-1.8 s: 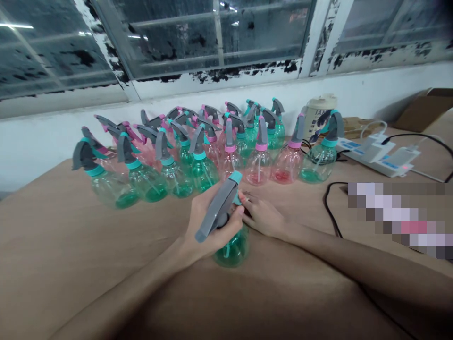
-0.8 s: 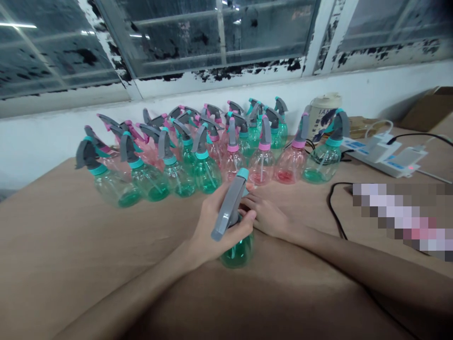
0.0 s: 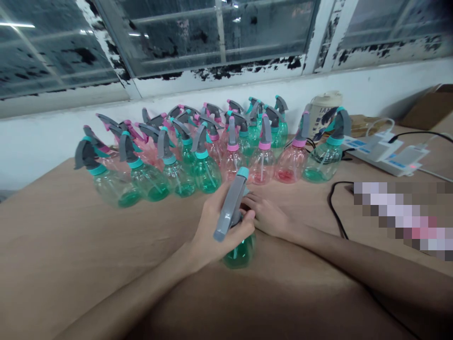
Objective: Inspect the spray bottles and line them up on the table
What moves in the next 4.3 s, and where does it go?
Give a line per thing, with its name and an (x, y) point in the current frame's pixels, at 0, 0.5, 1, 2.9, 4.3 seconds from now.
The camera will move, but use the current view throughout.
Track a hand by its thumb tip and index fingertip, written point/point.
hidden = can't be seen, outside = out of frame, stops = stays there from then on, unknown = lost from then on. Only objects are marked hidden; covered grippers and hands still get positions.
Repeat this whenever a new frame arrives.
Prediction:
green spray bottle with grey trigger head: (236, 234) (237, 234) (234, 238) (66, 202) (15, 218)
green spray bottle with grey trigger head: (111, 182) (111, 182) (111, 182) (111, 182) (143, 258)
left hand: (253, 214)/(252, 196) (254, 214)/(254, 190) (254, 213)/(252, 202) (71, 167)/(69, 165) (136, 265)/(116, 254)

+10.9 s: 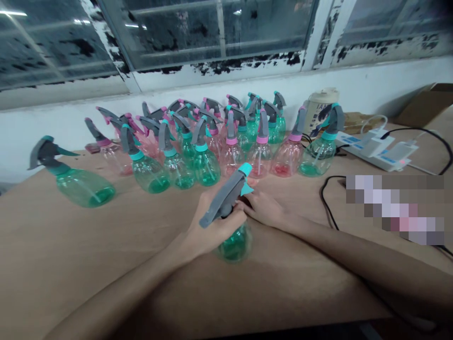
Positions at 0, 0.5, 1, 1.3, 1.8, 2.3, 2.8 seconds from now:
green spray bottle with grey trigger head: (231, 225) (122, 216) (116, 180) (114, 174) stops
green spray bottle with grey trigger head: (147, 168) (147, 168) (147, 168) (147, 168) (147, 168) (143, 197) (199, 231)
left hand: (236, 206)/(241, 204) (113, 190)/(113, 181) (105, 157)/(104, 159) (107, 149)/(90, 142) (135, 172)/(122, 164) (145, 195)/(134, 188) (203, 237)/(199, 208)

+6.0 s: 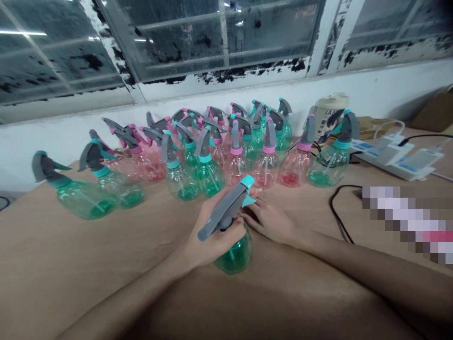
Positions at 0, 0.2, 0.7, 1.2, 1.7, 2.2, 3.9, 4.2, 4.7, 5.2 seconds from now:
green spray bottle with grey trigger head: hidden (231, 238) (231, 241) (232, 238) (232, 238) (232, 238) (132, 214) (146, 188) (151, 181) (147, 180)

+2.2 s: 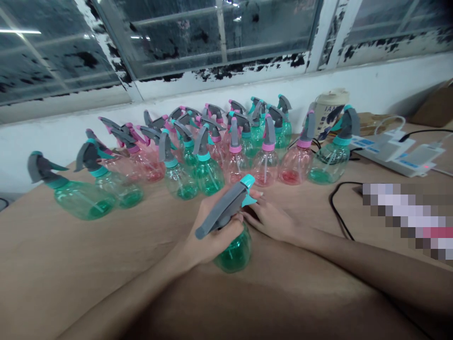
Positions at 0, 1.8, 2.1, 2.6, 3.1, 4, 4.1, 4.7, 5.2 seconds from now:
green spray bottle with grey trigger head: (231, 237) (131, 213) (145, 187) (150, 180) (145, 179) stops
green spray bottle with grey trigger head: (178, 175) (178, 175) (178, 175) (178, 175) (178, 175) (204, 235) (211, 239) (224, 244) (237, 228)
left hand: (239, 219)/(238, 216) (123, 185)/(118, 176) (140, 164)/(133, 160) (150, 158)/(135, 152) (163, 185)/(149, 172) (214, 245)/(197, 219) (223, 250)/(204, 223) (247, 222)/(239, 192) (253, 204)/(252, 187)

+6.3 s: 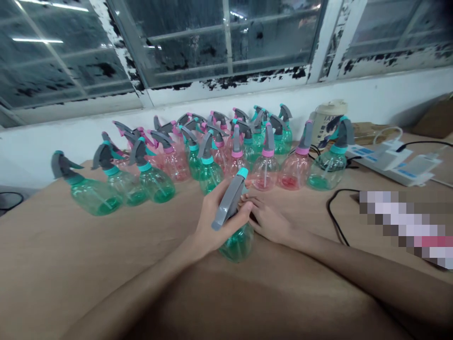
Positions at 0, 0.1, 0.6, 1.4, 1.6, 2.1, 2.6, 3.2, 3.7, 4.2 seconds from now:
left hand: (252, 205)/(251, 189) (251, 205)/(251, 187) (252, 202)/(247, 203) (250, 204)/(248, 193) (252, 203)/(250, 194) (253, 201)/(253, 192) (249, 200)/(248, 186) (248, 200)/(248, 201) (249, 203)/(238, 173) (250, 203)/(251, 200)

